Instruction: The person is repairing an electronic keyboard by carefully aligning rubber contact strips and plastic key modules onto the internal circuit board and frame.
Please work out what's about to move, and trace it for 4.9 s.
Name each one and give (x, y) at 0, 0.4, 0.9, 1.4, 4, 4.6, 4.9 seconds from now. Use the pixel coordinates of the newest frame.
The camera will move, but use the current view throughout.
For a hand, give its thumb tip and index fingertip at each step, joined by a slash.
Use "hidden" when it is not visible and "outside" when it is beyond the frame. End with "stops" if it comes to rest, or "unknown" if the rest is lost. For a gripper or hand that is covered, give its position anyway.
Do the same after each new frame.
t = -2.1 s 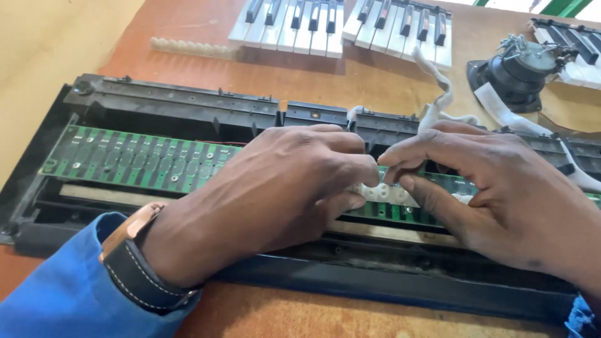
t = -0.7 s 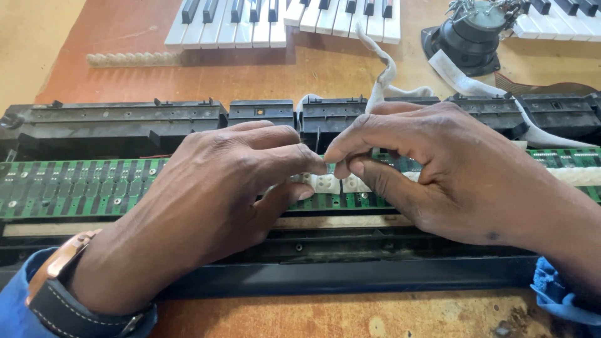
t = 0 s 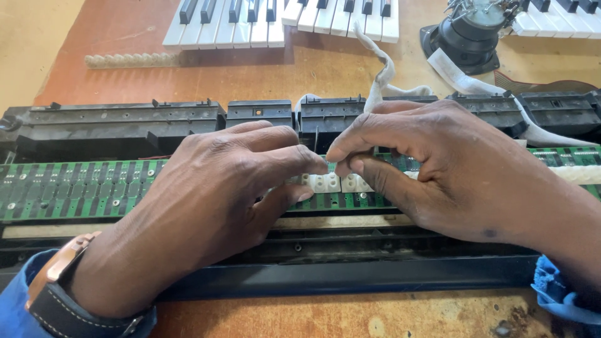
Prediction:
white rubber contact strip: (132, 60) (132, 60) (132, 60) (132, 60) (266, 85) (133, 151) (131, 162)
left hand: (301, 178)/(325, 172) (304, 185)/(323, 175) (256, 100)/(266, 70) (192, 73)/(195, 113) (181, 134)/(221, 33) outside/(53, 154) outside/(24, 176)
right hand: (353, 168)/(320, 161) (353, 165)/(324, 160) (349, 177)/(321, 166) (355, 141)/(341, 132) (298, 69)/(267, 29) (97, 175)/(130, 160) (132, 200)/(149, 188)

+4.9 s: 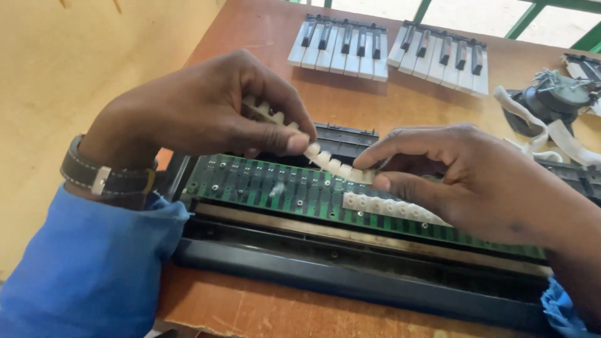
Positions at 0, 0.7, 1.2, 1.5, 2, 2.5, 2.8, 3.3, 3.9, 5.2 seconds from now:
white rubber contact strip: (310, 148) (289, 162) (285, 157) (284, 152) (288, 148) (279, 156) (277, 159) stops
left hand: (303, 153)/(314, 152) (275, 163)/(281, 154) (273, 155)/(280, 147) (270, 152)/(276, 143) (272, 147)/(273, 140) (265, 160)/(267, 149) (263, 161)/(262, 156) (265, 165)/(260, 157) (265, 165)/(260, 158) (259, 168)/(259, 155)
right hand: (371, 182)/(355, 173) (323, 187)/(324, 187) (325, 191)/(327, 190) (325, 192)/(325, 189) (325, 185)/(328, 183) (321, 191)/(323, 183) (323, 186)/(322, 180) (324, 189)/(323, 179) (324, 188)/(324, 175) (322, 195)/(317, 175)

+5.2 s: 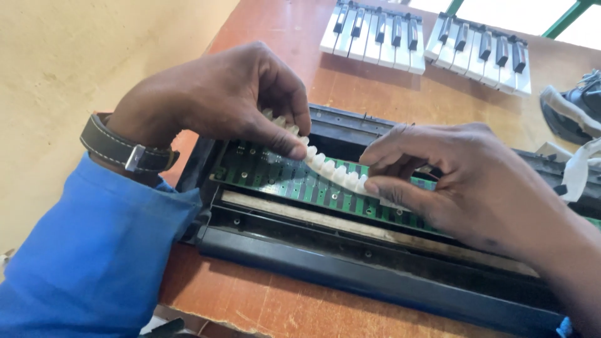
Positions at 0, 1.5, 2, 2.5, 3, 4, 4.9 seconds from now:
white rubber contact strip: (311, 153) (342, 185) (345, 187) (334, 183) (321, 179) (328, 164) (328, 164)
left hand: (301, 159)/(299, 145) (344, 207)/(336, 188) (344, 200)/(336, 188) (329, 199)/(332, 181) (308, 193)/(326, 171) (330, 151)/(337, 116) (322, 162)/(333, 132)
right hand: (369, 193)/(361, 171) (359, 204)/(353, 198) (354, 204)/(353, 198) (358, 204)/(356, 193) (358, 205)/(356, 195) (370, 178)/(355, 179) (367, 178)/(353, 176)

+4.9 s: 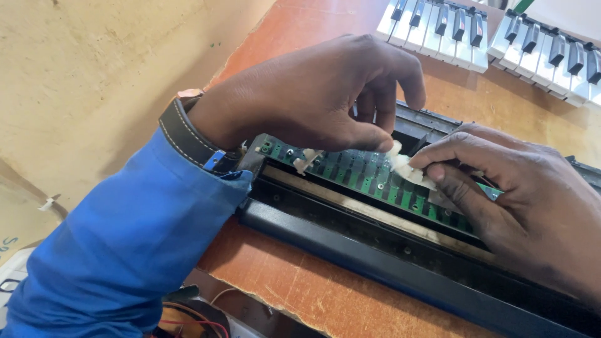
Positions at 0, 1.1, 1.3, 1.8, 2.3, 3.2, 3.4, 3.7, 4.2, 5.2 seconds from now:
white rubber contact strip: (392, 150) (391, 162) (387, 164) (388, 173) (388, 176) (360, 164) (355, 159) (353, 158) (355, 160) (341, 150)
left hand: (390, 146)/(409, 114) (382, 162)/(392, 158) (378, 164)/(392, 161) (379, 174)/(388, 172) (377, 182)/(394, 166) (351, 179)/(386, 137) (348, 179)/(386, 132) (346, 170)/(386, 132) (348, 170)/(390, 132) (331, 158)/(376, 105)
right hand: (431, 170)/(412, 167) (424, 173)/(405, 167) (424, 173)/(406, 168) (414, 185)/(401, 179) (410, 197)/(402, 178) (414, 193)/(386, 164) (413, 193)/(384, 163) (408, 195)/(380, 170) (403, 192)/(380, 170) (401, 189)/(369, 158)

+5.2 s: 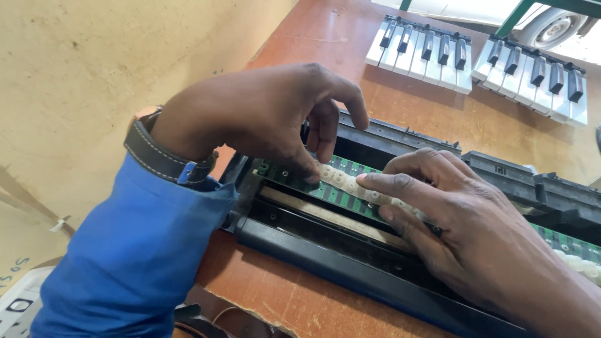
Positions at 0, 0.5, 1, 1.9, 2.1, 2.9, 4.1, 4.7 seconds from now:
left hand: (320, 182)/(360, 133) (327, 174)/(359, 136) (310, 194)/(350, 142) (316, 164)/(345, 127) (318, 164)/(345, 126) (315, 176)/(335, 133) (310, 186)/(337, 132) (307, 177)/(337, 127)
right hand: (384, 211)/(355, 182) (383, 213)/(353, 183) (344, 207)/(336, 187) (348, 183)/(343, 179) (346, 184)/(340, 177) (344, 179)/(337, 175) (342, 181)/(339, 181) (333, 196)/(330, 169)

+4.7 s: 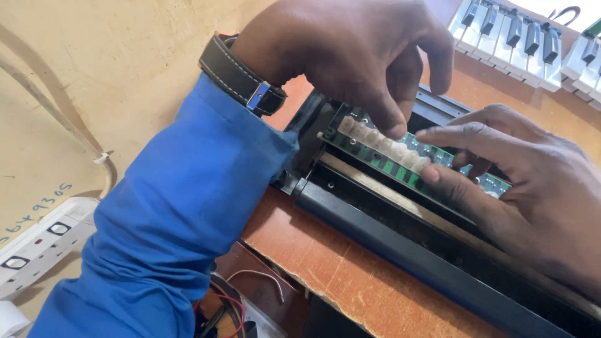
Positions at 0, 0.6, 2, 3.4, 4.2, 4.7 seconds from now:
black keyboard frame with green circuit board: (465, 230) (465, 230) (465, 230) (454, 218) (440, 213) (478, 230)
left hand: (396, 146)/(439, 96) (387, 133)/(437, 84) (420, 106)/(436, 54) outside/(529, 301) outside outside
right hand: (421, 171)/(416, 143) (416, 177)/(393, 147) outside outside outside outside

